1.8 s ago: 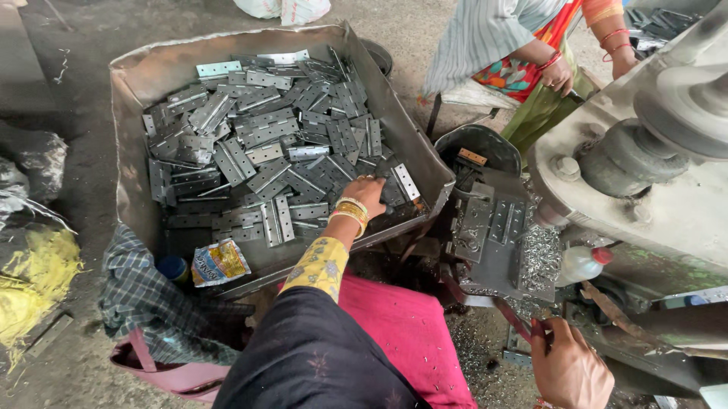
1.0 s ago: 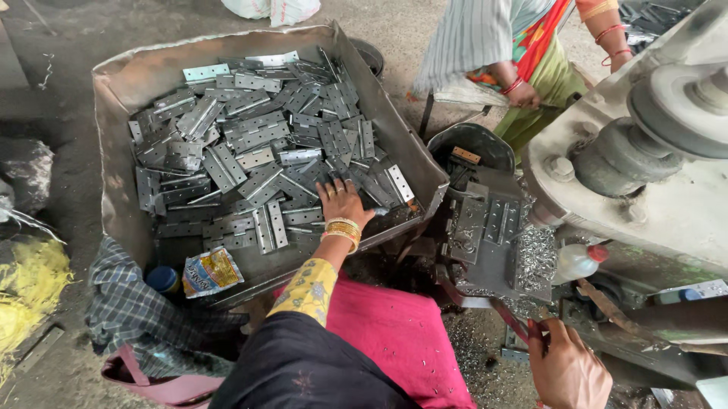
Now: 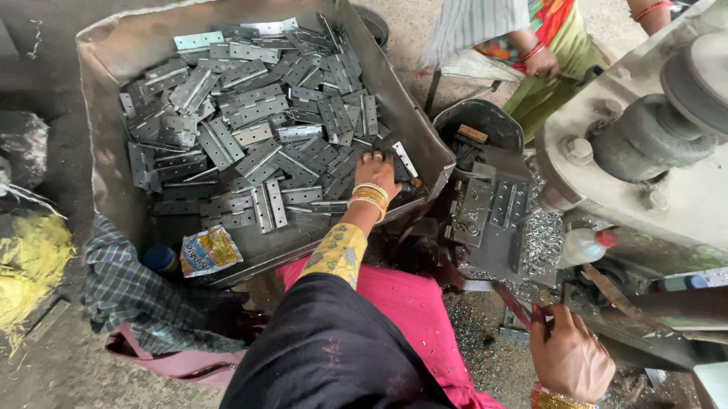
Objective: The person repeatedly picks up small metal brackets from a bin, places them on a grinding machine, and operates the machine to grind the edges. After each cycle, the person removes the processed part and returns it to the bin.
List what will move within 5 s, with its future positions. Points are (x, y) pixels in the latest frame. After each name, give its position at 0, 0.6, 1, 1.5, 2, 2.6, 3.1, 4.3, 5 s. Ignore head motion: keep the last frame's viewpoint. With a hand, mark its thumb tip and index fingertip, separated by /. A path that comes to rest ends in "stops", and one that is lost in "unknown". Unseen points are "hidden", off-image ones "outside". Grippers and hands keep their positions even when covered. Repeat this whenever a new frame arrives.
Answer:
red metal lever handle: (518, 308) (523, 305) (517, 295) (494, 331) (503, 320) (493, 317) (484, 333) (511, 314) (496, 321)
steel hinge: (508, 204) (508, 204) (508, 204) (508, 204) (508, 204) (519, 168) hidden hidden hidden
steel hinge: (389, 166) (415, 182) (504, 232) (509, 219) (509, 211) (505, 201) (510, 193) hidden hidden
steel hinge: hidden hidden hidden hidden hidden hidden hidden (493, 238) (493, 219)
left hand: (398, 186)/(386, 162) (403, 179)/(405, 170) (496, 263)/(498, 243) (502, 249)/(491, 234) (496, 234)/(493, 220) (487, 226)/(484, 218) (493, 219)/(491, 209) (484, 260)/(485, 244) (488, 240)/(484, 231)
right hand: (537, 313)/(550, 314) (540, 312)/(555, 309) (533, 304)/(550, 300) (491, 346)/(502, 348) (496, 334)/(509, 340) (489, 344)/(498, 348) (483, 344)/(494, 348) (517, 333)/(535, 333) (498, 339)/(511, 346)

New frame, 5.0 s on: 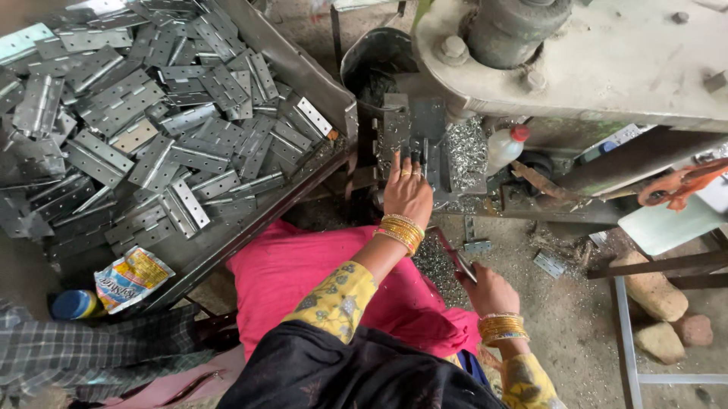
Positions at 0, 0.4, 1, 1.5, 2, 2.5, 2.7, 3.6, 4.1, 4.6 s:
steel hinge: (420, 160) (423, 159) (423, 135) stops
steel hinge: hidden hidden hidden hidden (243, 139) (260, 139) (257, 144) (429, 176) (424, 166) (425, 152)
left hand: (422, 182)/(418, 174) (424, 179)/(420, 176) (422, 164)/(416, 153) (426, 160)/(423, 146) (269, 148)/(257, 131) (270, 157)/(273, 151) (265, 157)/(268, 152) (425, 208)/(423, 193) (425, 189)/(419, 175) (426, 189)/(418, 176)
right hand: (459, 272)/(472, 274) (456, 274)/(468, 276) (450, 276)/(461, 277) (444, 285)/(451, 284) (477, 245)/(490, 234) (478, 250)/(488, 238) (475, 250)/(488, 243) (480, 251)/(488, 245) (461, 273)/(476, 272) (449, 275)/(460, 276)

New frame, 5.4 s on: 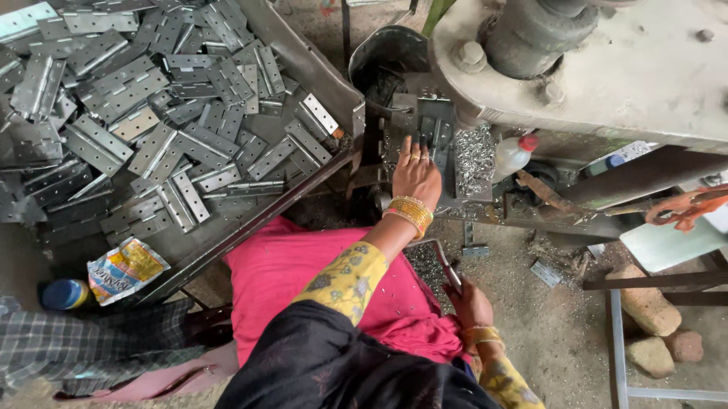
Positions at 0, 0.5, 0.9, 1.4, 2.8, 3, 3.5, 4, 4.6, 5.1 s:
red metal lever handle: (447, 269) (458, 271) (473, 258) (468, 251) (452, 261) (451, 256) (450, 263) (454, 266) (461, 250) (461, 246)
steel hinge: (433, 136) (452, 131) hidden hidden hidden hidden hidden hidden hidden hidden
steel hinge: hidden hidden (443, 206) (436, 181) (436, 155) (436, 150) (436, 131) stops
left hand: (432, 168)/(425, 154) (443, 162)/(438, 148) (438, 220)/(437, 204) (438, 193)/(432, 185) (433, 184)/(428, 172) (434, 177)/(428, 161) (431, 165)/(426, 152) (438, 155)/(434, 146) (275, 156)/(279, 145) (266, 147)/(270, 142)
right hand: (449, 279)/(459, 279) (452, 290)/(459, 288) (496, 251)/(508, 246) (481, 267)/(494, 253) (449, 276)/(460, 280) (452, 279)/(463, 285) (450, 277)/(458, 278) (448, 284)/(458, 288) (479, 243)/(494, 237) (477, 240)/(489, 235)

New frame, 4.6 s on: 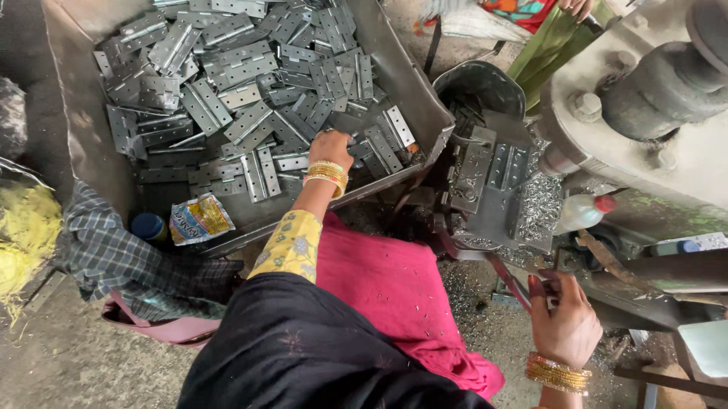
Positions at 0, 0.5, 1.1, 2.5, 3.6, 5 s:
red metal lever handle: (511, 282) (512, 279) (516, 284) (508, 273) (482, 288) (486, 297)
steel hinge: (353, 145) (347, 140) (459, 195) (497, 190) (500, 178) (509, 160)
left hand: (344, 155)/(350, 145) (339, 144)/(343, 141) (438, 205)/(442, 181) (494, 216)/(488, 207) (498, 202)/(493, 192) (492, 187)/(493, 179)
right hand: (532, 279)/(548, 277) (530, 276)/(543, 275) (534, 290)/(547, 275) (523, 289)/(529, 282) (493, 295)/(488, 317) (489, 305)/(487, 316)

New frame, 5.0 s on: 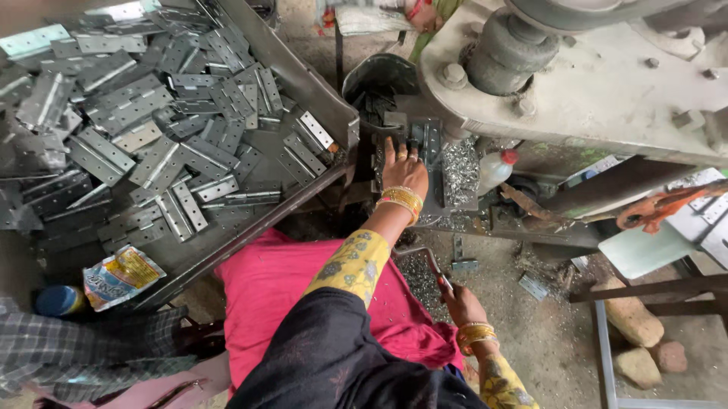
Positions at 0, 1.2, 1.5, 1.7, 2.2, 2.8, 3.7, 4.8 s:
red metal lever handle: (439, 274) (444, 244) (440, 265) (439, 263) (441, 263) (443, 270) (440, 273) (454, 244)
steel hinge: hidden (416, 175) (419, 169) (418, 173) (420, 168) (422, 147) (419, 136) (424, 139)
left hand: (414, 170)/(415, 161) (414, 204)/(412, 193) (416, 195)/(415, 184) (414, 194)/(413, 183) (416, 190)/(414, 186) (420, 176)/(417, 167) (422, 178)/(419, 170) (294, 158)/(297, 152)
right hand: (442, 281)/(444, 291) (464, 239)/(475, 234) (449, 273)/(456, 282) (456, 268)/(455, 276) (458, 270)/(460, 286) (455, 270)/(459, 285) (450, 272)/(450, 291) (473, 247)/(486, 256)

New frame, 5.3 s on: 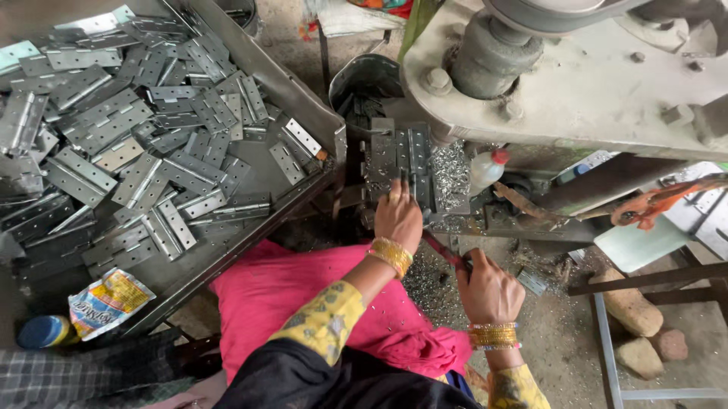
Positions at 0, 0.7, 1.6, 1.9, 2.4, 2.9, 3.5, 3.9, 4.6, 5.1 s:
red metal lever handle: (445, 252) (444, 277) (442, 277) (439, 281) (451, 254) (445, 255) (441, 277) (440, 276) (443, 273) (444, 287)
steel hinge: (414, 193) (418, 178) (419, 153) (414, 144) hidden hidden hidden hidden hidden hidden
steel hinge: hidden hidden hidden hidden (429, 205) (421, 190) (413, 174) (416, 165) (419, 156) (422, 156)
left hand: (411, 207)/(409, 196) (416, 204)/(412, 199) (411, 187)/(410, 178) (413, 178)/(410, 173) (414, 223)/(416, 205) (427, 200)/(421, 201) (414, 200)/(410, 196) (417, 193)/(411, 185) (416, 186)/(414, 176) (400, 188)/(397, 172)
right hand: (458, 260)/(473, 259) (440, 293)/(451, 297) (436, 294)/(451, 302) (436, 292)/(450, 300) (467, 251)/(480, 238) (462, 257)/(473, 245) (448, 282)/(451, 298) (452, 281)/(457, 294) (456, 286)/(461, 303) (467, 290)/(469, 288)

